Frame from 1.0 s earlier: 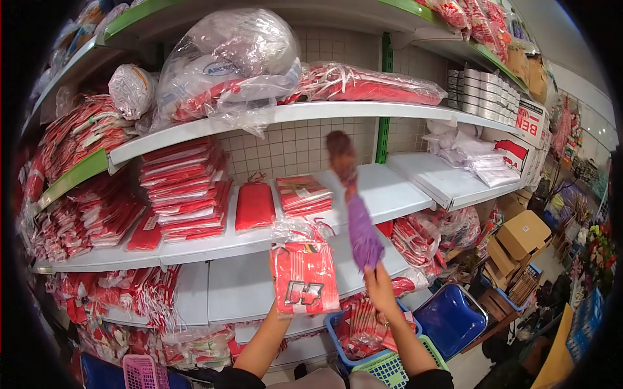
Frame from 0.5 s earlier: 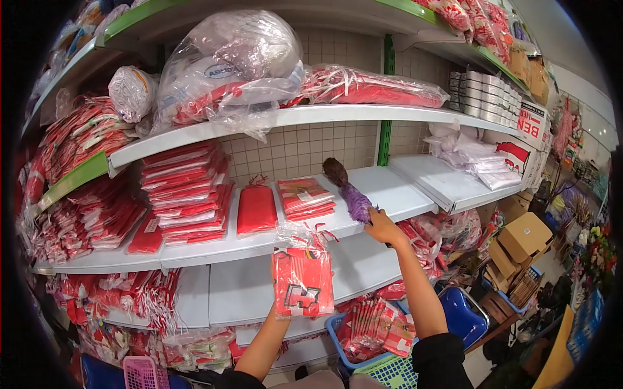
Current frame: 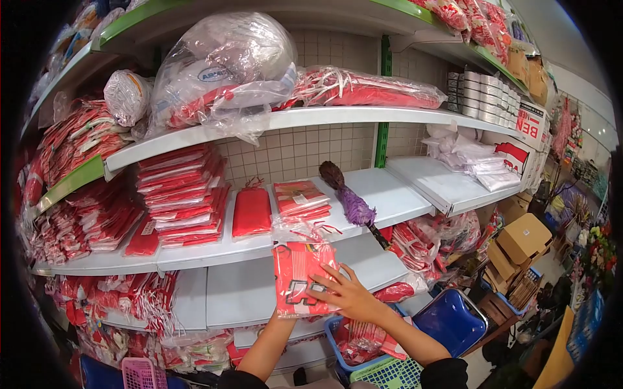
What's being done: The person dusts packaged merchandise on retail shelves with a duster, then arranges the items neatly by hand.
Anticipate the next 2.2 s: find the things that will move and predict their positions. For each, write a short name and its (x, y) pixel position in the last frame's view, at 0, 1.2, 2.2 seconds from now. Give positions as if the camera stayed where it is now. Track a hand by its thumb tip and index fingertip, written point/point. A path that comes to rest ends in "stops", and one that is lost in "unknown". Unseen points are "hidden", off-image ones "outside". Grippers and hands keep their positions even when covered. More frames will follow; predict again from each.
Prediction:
clear plastic pack of red and white flags: (305, 275) (301, 199) (303, 203)
left hand: (287, 260)/(314, 252) (287, 205)/(279, 199) (300, 212)/(296, 203)
right hand: (334, 308)/(310, 292) (324, 185)/(329, 187) (326, 225)/(330, 210)

